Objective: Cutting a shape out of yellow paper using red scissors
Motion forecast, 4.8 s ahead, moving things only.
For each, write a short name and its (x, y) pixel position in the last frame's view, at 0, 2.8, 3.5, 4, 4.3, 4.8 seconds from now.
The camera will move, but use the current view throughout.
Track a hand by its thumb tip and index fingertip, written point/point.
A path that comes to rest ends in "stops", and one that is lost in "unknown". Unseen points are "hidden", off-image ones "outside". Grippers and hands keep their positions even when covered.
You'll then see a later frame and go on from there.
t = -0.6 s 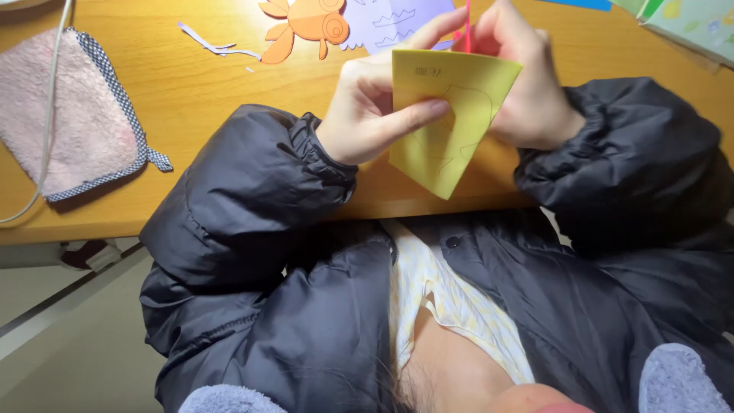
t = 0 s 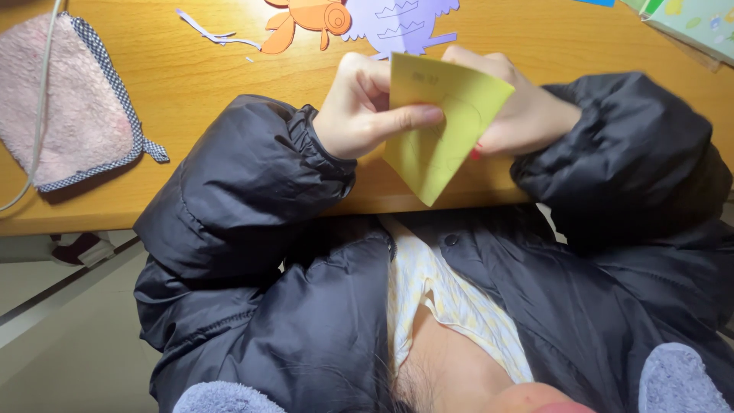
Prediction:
folded yellow paper with printed outline: (442, 117) hidden (403, 81) (404, 82) (403, 85) (401, 87)
red scissors: (476, 153) (475, 77) (472, 78) (470, 77) (469, 76) (459, 80)
right hand: (445, 137)/(437, 93) (469, 118)/(449, 72) (463, 116)/(446, 79) (460, 112)/(446, 87) (455, 110)/(437, 67) (446, 117)/(431, 77)

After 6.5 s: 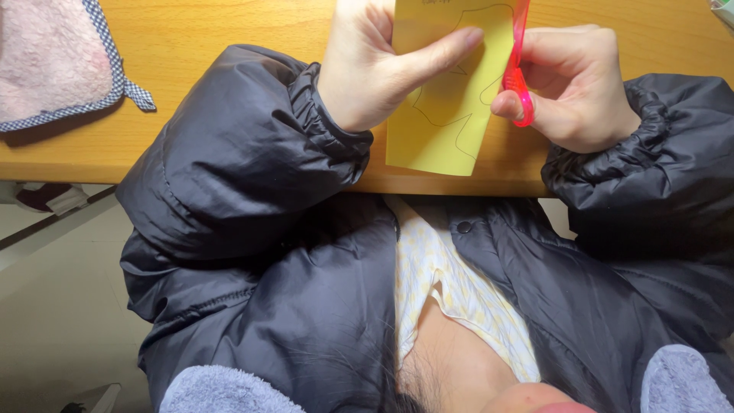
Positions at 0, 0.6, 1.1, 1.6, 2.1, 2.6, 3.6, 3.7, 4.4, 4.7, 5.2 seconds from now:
folded yellow paper with printed outline: (451, 73) (451, 75) (449, 77) (449, 77) (448, 81) (446, 86) (465, 82) (485, 73) (379, 32) (379, 33) (382, 39)
red scissors: (515, 69) (517, 69) (516, 69) (516, 67) (519, 68) (519, 75) (552, 58) (562, 49) (467, 57) (471, 58) (479, 58)
left hand: (478, 36)/(476, 25) (481, 34)/(473, 11) stops
right hand: (494, 100)/(486, 78) (502, 101)/(492, 81) (502, 100)/(495, 84) (498, 101)/(495, 81) (501, 107)/(497, 78) (503, 116)/(500, 92) (530, 83)/(517, 66) (537, 70)/(517, 46) (447, 97)/(448, 82) (459, 95)/(452, 85) (465, 92)/(456, 77)

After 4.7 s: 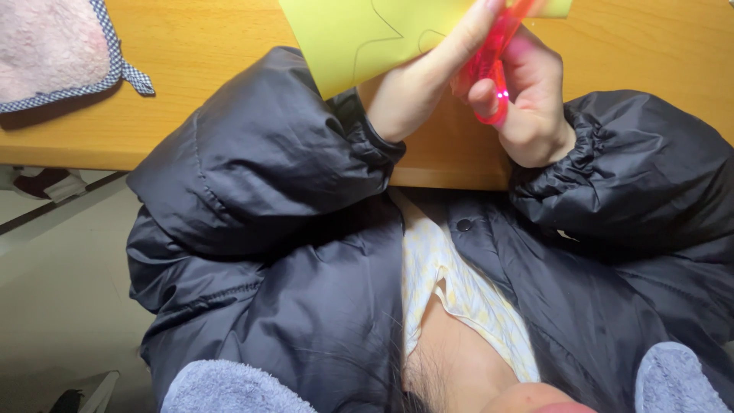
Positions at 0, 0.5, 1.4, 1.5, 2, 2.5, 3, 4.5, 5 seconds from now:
red scissors: (493, 48) (501, 49) (502, 46) (501, 46) (506, 48) (511, 46) (514, 46) stops
left hand: outside/(473, 38) (488, 5)/(489, 39) (481, 1)/outside outside outside (502, 5)/(471, 77) (493, 4)/(476, 29) (498, 14)/(486, 33) (498, 14)/(495, 18)
right hand: (481, 88)/(469, 76) (487, 84)/(474, 68) (489, 82)/(485, 82) (490, 82)/(483, 82) (493, 82)/(487, 84) (503, 84)/(486, 89) (504, 84)/(496, 91) (508, 87)/(499, 94) (507, 91)/(502, 95)

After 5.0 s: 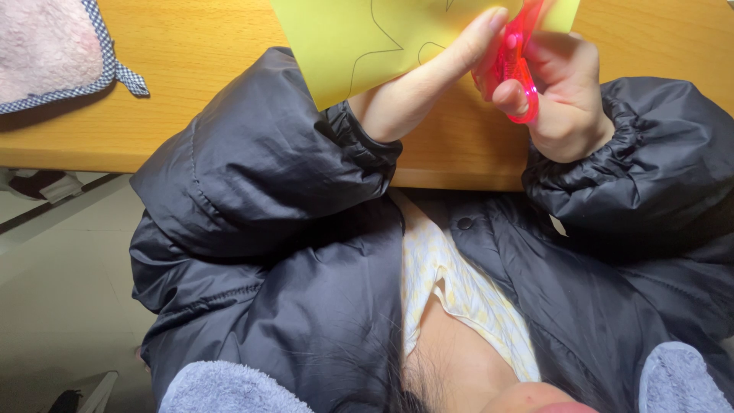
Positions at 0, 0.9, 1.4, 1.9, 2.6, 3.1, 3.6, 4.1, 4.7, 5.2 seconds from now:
left hand: (491, 14)/(489, 18) (496, 22)/(494, 27) (497, 21)/(492, 30) (498, 25)/(504, 33) (495, 26)/(490, 31) (493, 29)/(486, 41) (496, 32)/(507, 8) (496, 22)/(491, 31) (492, 19)/(498, 6) (490, 16)/(494, 8)
right hand: (502, 90)/(498, 95) (511, 90)/(497, 97) (507, 92)/(508, 100) (511, 103)/(507, 100) (508, 94)/(510, 102) (508, 97)/(500, 84) (511, 101)/(507, 104) (507, 93)/(507, 102) stops

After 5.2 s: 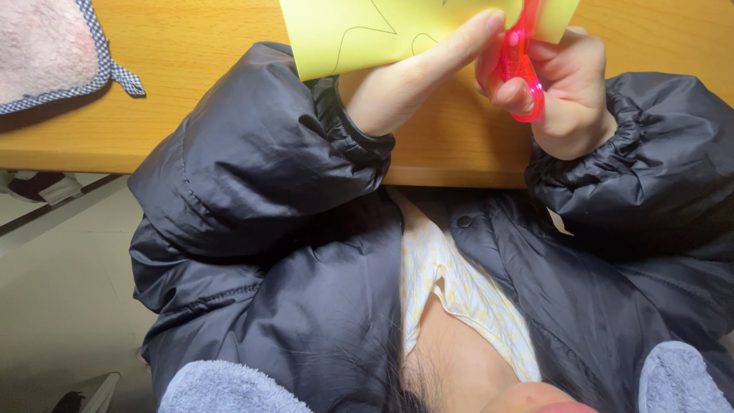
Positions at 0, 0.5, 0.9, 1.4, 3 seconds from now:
red scissors: (516, 48) (514, 48) (513, 44) (502, 44) (506, 51)
left hand: (487, 13)/(490, 4) (487, 11)/outside (486, 9)/outside outside/(460, 11) unknown
right hand: (502, 88)/(499, 98) (503, 82)/(494, 96) (500, 78)/(492, 92) (498, 73)/(473, 73) (494, 77)/(479, 88)

